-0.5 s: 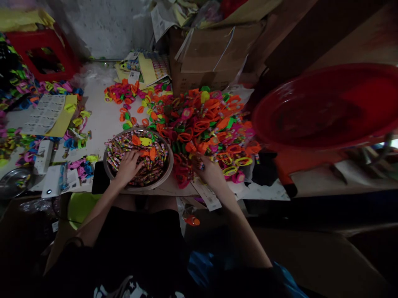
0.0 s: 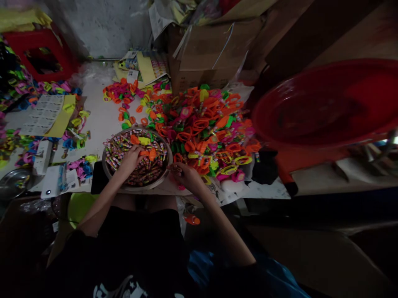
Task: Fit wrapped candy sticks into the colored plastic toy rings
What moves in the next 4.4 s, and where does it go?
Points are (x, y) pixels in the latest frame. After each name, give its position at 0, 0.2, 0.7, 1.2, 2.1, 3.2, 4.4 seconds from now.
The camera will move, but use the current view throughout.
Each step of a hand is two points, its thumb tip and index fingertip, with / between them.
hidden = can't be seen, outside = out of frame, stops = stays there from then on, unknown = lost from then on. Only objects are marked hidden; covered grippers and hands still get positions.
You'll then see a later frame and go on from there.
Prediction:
orange plastic toy ring: (144, 153) (144, 156) (145, 171) (148, 174) hidden hidden hidden
orange plastic toy ring: (152, 155) (152, 155) (152, 155) (152, 155) (152, 155) (152, 154) (156, 176)
bunch of wrapped candy sticks: (176, 171) (172, 172) (165, 177) (165, 178) (165, 179) (196, 163) (171, 178)
left hand: (143, 155)/(145, 151) (144, 158)/(143, 157) (153, 173)/(146, 171) (152, 175)/(149, 172) (152, 186)/(149, 185) (152, 160)/(151, 158) (159, 178)/(154, 174)
right hand: (175, 173)/(170, 168) (169, 173)/(165, 168) (163, 177)/(154, 170) (162, 177)/(157, 172) (152, 182)/(157, 183) (188, 164)/(188, 159) (168, 179)/(167, 178)

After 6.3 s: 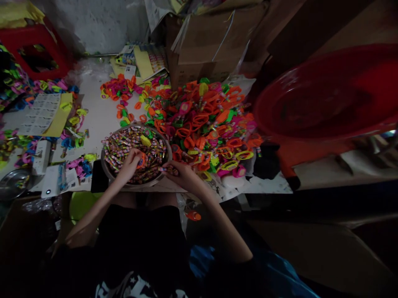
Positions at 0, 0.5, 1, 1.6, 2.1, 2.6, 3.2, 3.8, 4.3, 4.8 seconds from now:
orange plastic toy ring: (142, 160) (145, 172) (146, 174) (145, 179) (142, 183) (146, 183) (145, 183) (147, 182) (140, 182) (145, 190)
bunch of wrapped candy sticks: (170, 171) (167, 180) (168, 180) (168, 183) (171, 189) (166, 194) (166, 193) (169, 195) (164, 191) (173, 196)
left hand: (141, 153)/(142, 157) (150, 177)/(149, 174) (149, 179)/(149, 172) (151, 183)/(150, 177) (148, 185)/(148, 179) (143, 179)/(144, 185) (142, 178)/(142, 187) (149, 180)/(147, 189) (147, 182)/(145, 187) (153, 192)/(153, 188)
right hand: (162, 172)/(162, 169) (161, 181)/(153, 174) (160, 181)/(154, 174) (158, 183)/(154, 176) (159, 191)/(155, 184) (156, 192)/(150, 186) (156, 191)/(150, 184) (159, 193)/(154, 187) (153, 190)/(150, 184) (162, 194)/(159, 190)

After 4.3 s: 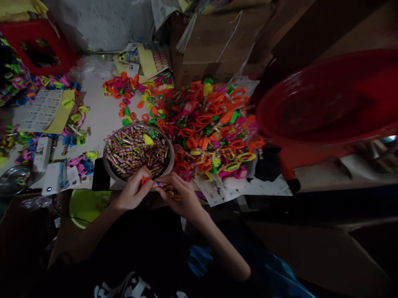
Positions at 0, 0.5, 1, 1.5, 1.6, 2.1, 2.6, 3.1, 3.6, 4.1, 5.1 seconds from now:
orange plastic toy ring: (146, 180) (150, 189) (154, 189) hidden hidden hidden hidden hidden hidden hidden hidden
yellow plastic toy ring: (148, 140) (148, 140) (148, 140) (150, 140) (150, 141) (163, 156) (165, 165) (167, 170) (168, 175) (169, 179) hidden
bunch of wrapped candy sticks: (169, 190) (177, 195) (179, 194) (203, 159) (207, 158) (183, 162) (182, 171) (176, 179) (178, 183) (182, 181) (182, 161)
left hand: (152, 181)/(150, 185) (157, 191)/(156, 187) (161, 188)/(160, 187) (149, 146)/(150, 136) (148, 145)/(150, 137) (167, 160)/(164, 155) (168, 169)/(162, 164) (163, 172)/(160, 170) (165, 178)/(165, 177) (172, 188)/(174, 176) (154, 145)/(147, 141)
right hand: (158, 189)/(155, 183) (166, 194)/(163, 189) (169, 191)/(166, 187) (195, 158)/(193, 157) (201, 155)/(200, 153) (177, 163)/(175, 158) (175, 171)/(171, 163) (173, 181)/(167, 175) (174, 185)/(168, 181) (178, 182)/(175, 181) (177, 160)/(175, 161)

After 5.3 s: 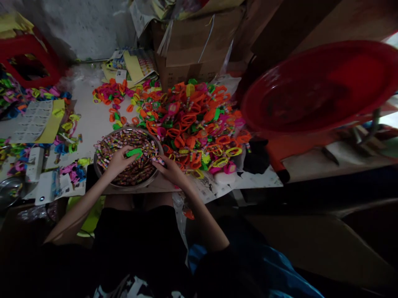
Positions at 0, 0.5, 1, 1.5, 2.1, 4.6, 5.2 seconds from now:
green plastic toy ring: (134, 152) (137, 174) (133, 179) (135, 185) (145, 192) hidden hidden
bunch of wrapped candy sticks: (159, 162) (153, 174) (150, 180) (150, 185) (159, 191) hidden hidden
handful of green, orange and pink toy rings: hidden hidden hidden hidden hidden (112, 118) (127, 133)
left hand: (139, 154)/(136, 154) (144, 180)/(142, 173) (139, 182)/(140, 172) (139, 186)/(141, 181) (145, 196)/(146, 182) (109, 117)/(114, 113) unknown
right hand: (153, 163)/(151, 161) (145, 176)/(145, 170) (146, 180)/(141, 177) (146, 187)/(142, 188) (157, 193)/(154, 194) unknown

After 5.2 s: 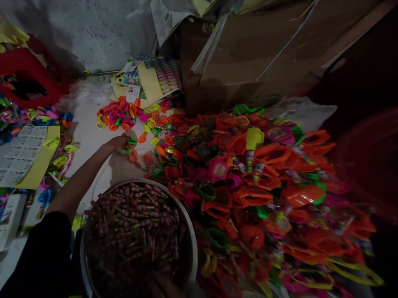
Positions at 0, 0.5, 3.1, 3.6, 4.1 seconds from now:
handful of green, orange and pink toy rings: (135, 172) (163, 218) (159, 230) stops
handful of yellow and orange toy rings: hidden hidden (144, 137) (142, 144) (149, 215)

